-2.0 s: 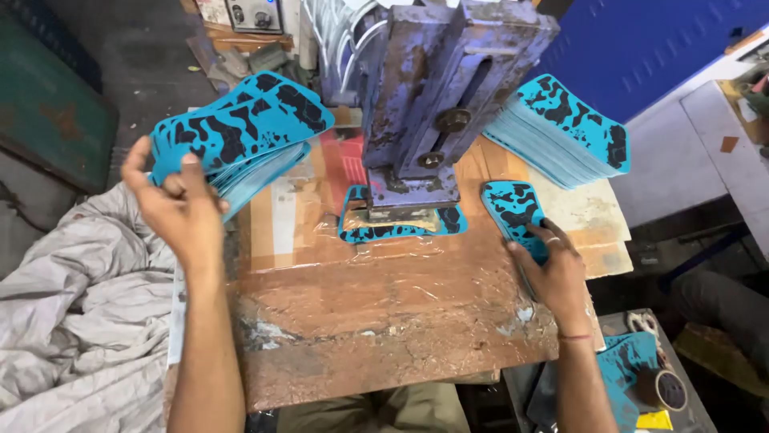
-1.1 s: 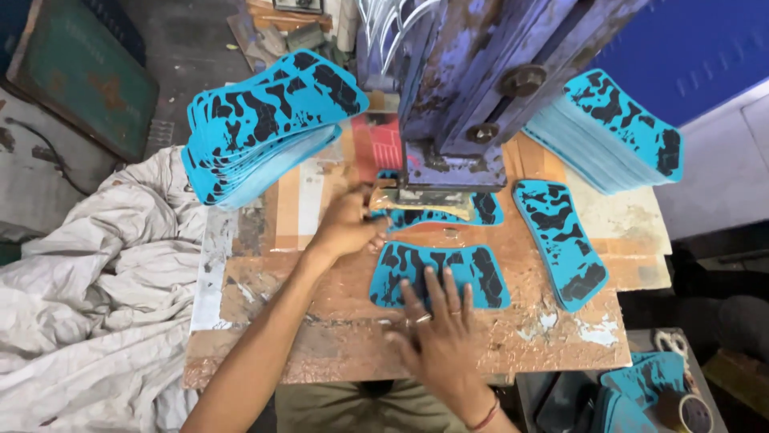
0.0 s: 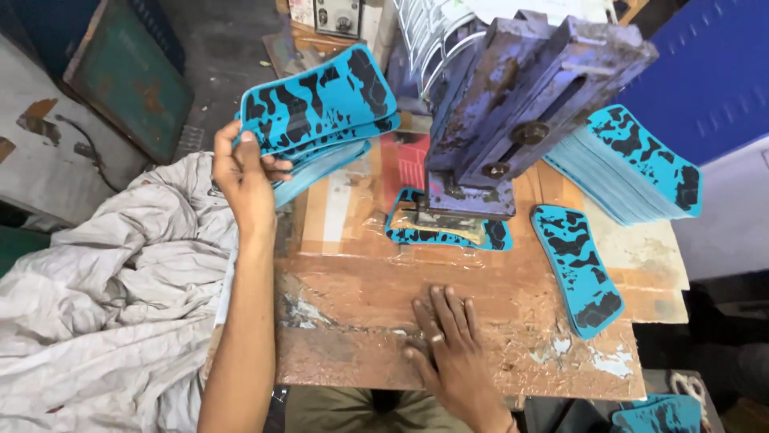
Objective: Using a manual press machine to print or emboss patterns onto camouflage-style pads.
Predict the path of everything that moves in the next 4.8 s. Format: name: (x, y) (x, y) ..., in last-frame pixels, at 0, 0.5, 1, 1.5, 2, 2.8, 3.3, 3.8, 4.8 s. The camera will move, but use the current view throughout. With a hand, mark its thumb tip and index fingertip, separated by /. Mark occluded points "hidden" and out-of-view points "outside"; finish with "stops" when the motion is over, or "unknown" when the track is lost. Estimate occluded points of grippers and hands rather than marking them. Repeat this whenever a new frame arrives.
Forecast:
blue camouflage pad: (448, 233) (448, 233) (448, 233) (448, 233) (444, 241) (326, 104) (324, 103) (307, 119) (307, 119)
blue camouflage pad: (577, 267) (577, 267) (579, 249) (466, 302) (456, 319) (446, 236) stops
blue camouflage pad: hidden hidden hidden (577, 275) (577, 275) (577, 275) (577, 275) (563, 253) (449, 312)
left hand: (245, 134)/(249, 124) (287, 144)/(263, 121) (358, 142)/(342, 119) (389, 241)/(377, 196) (397, 255)/(405, 232) (264, 133)/(265, 121) (265, 134)/(268, 124) (256, 135)/(206, 106) (396, 244)/(399, 229)
right hand: (408, 351)/(418, 301) (458, 323)/(478, 286) (574, 267)/(584, 257) (443, 327)/(457, 313) (393, 393)/(415, 333) (402, 314)/(416, 264) (418, 349)/(425, 312) (562, 273)/(572, 262) (389, 391)/(410, 333)

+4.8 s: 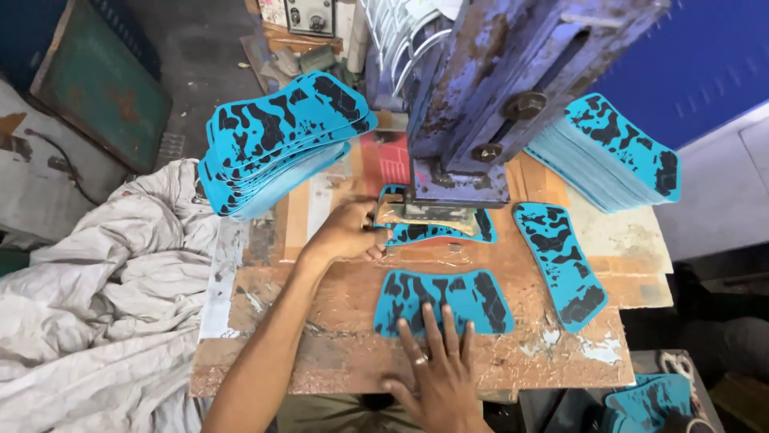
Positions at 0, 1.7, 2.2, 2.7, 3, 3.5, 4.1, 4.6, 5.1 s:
blue camouflage pad: (435, 229) (301, 108) (291, 105) (291, 105) (291, 105) (291, 105) hidden hidden hidden
blue camouflage pad: (442, 301) (442, 218) (442, 218) (440, 218) (415, 229) (340, 124) (327, 99) (319, 93) (302, 98)
blue camouflage pad: (559, 262) (551, 234) (475, 270) (456, 286) (456, 295) (438, 222) stops
left hand: (388, 235)/(390, 220) (260, 137)/(247, 120) (313, 145)/(298, 119) (393, 221)/(387, 192) (366, 221)/(369, 214) (287, 134)/(292, 121) (255, 123)/(262, 114) (257, 122)/(252, 104) (337, 153)/(333, 123)
right hand: (386, 381)/(404, 323) (538, 256)/(545, 227) (487, 277)/(489, 257) (426, 316)/(437, 291) (398, 373)/(415, 315) (373, 275)/(391, 226) (427, 332)/(425, 302) (544, 254)/(586, 228) (552, 273)/(552, 262)

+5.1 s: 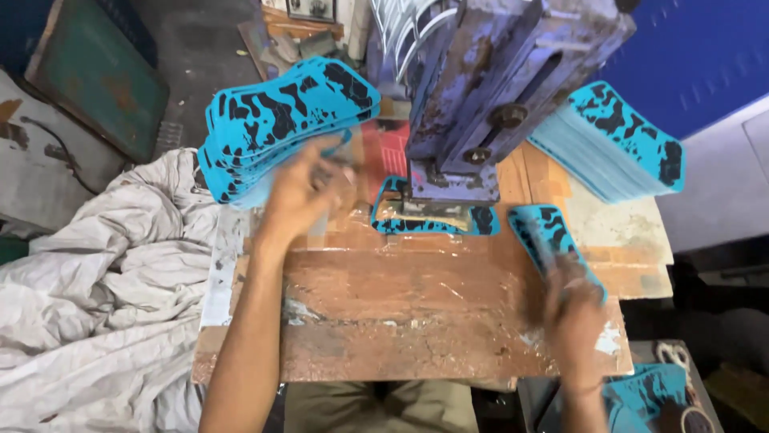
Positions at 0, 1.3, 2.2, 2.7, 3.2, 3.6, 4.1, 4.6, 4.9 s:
blue camouflage pad: (434, 220) (311, 109) (293, 110) (293, 110) (293, 110) (293, 110) hidden hidden hidden
blue camouflage pad: (555, 247) (433, 232) (430, 230) (430, 230) (441, 225) (416, 238) (323, 104) (310, 98) (311, 98)
blue camouflage pad: hidden (519, 274) (519, 274) (478, 292) (459, 300) (450, 303) (434, 225) stops
left hand: (329, 160)/(326, 131) (256, 146)/(263, 141) (271, 132)/(253, 117) (354, 166)/(344, 140) (396, 228)/(385, 193) (367, 229)/(372, 215) (269, 141)/(271, 134) (248, 138)/(254, 131) (248, 138)/(255, 132)
right hand: (547, 277)/(547, 267) (379, 282)/(392, 233) unknown

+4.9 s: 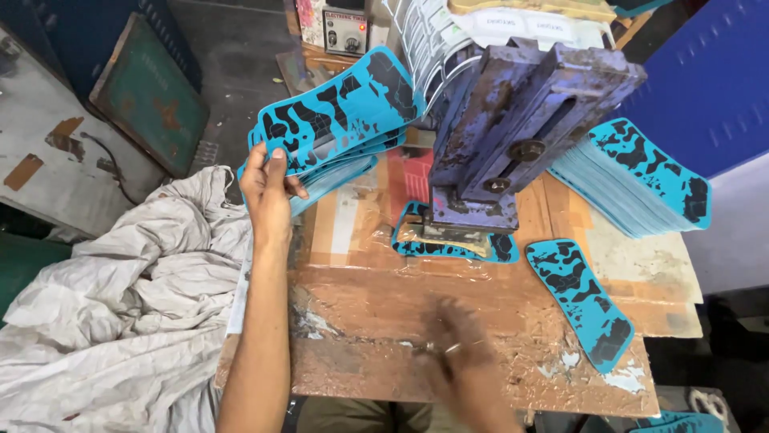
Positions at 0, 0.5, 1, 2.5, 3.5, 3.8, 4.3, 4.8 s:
blue camouflage pad: (340, 112) (324, 119) (324, 121) hidden hidden hidden hidden hidden
blue camouflage pad: (454, 247) (454, 247) (454, 247) (347, 123) (322, 120) stops
blue camouflage pad: (579, 302) (573, 293) (471, 306) (457, 245) (457, 245) (457, 245) (463, 242) (380, 265)
left hand: (278, 148)/(285, 144) (275, 147)/(259, 128) (401, 249)/(386, 204) (284, 148)/(289, 142) (277, 148)/(246, 129) (395, 237)/(383, 201) (414, 247)/(417, 230) (331, 273)/(332, 268)
right hand: (434, 349)/(443, 311) (556, 306)/(560, 292) (434, 332)/(444, 315) (411, 365)/(420, 317) (412, 363)/(422, 319) (411, 358)/(420, 320) (408, 348)/(420, 318) (415, 344)/(419, 332)

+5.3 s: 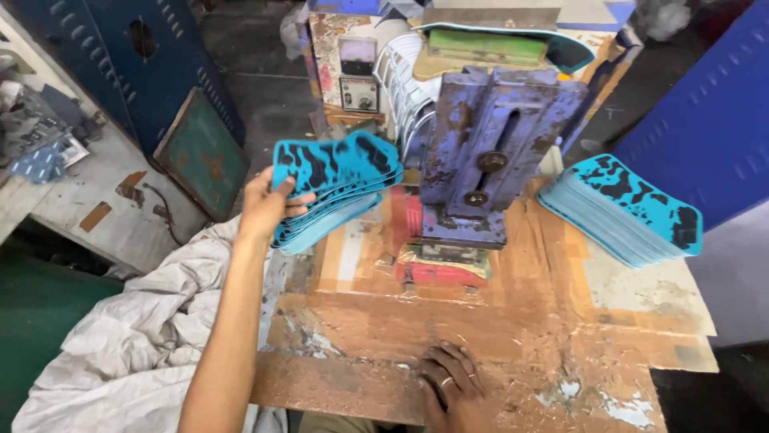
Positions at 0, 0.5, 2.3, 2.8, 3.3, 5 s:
stack of blue camouflage pads: (625, 212) (623, 202) (539, 389) (483, 409) (446, 423) (459, 405)
left hand: (287, 179)/(289, 169) (337, 322)/(328, 296) (487, 366)/(488, 302) unknown
right hand: (426, 381)/(427, 363) (702, 213)/(707, 219) unknown

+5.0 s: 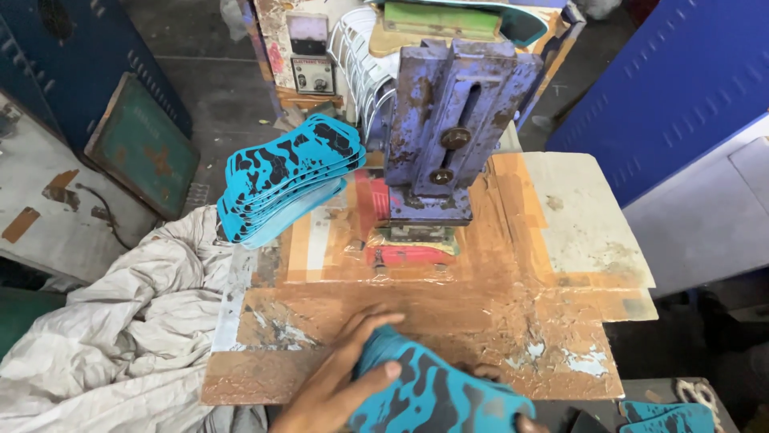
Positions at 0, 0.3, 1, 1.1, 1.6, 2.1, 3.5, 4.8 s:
stack of blue camouflage pads: (435, 391) (544, 356) (583, 235) (582, 233) (574, 236) stops
blue camouflage pad: hidden hidden (589, 216) (589, 216) (572, 251) (428, 281) (424, 261) (421, 269)
blue camouflage pad: hidden hidden hidden hidden (594, 229) (594, 229) (594, 216) (429, 339)
left hand: (393, 372)/(401, 323) (353, 332)/(361, 297) (306, 209)/(280, 125) (307, 214)/(287, 133) (308, 216)/(270, 135) (347, 218)/(355, 202) (296, 189)/(287, 182) (376, 277)/(380, 265)

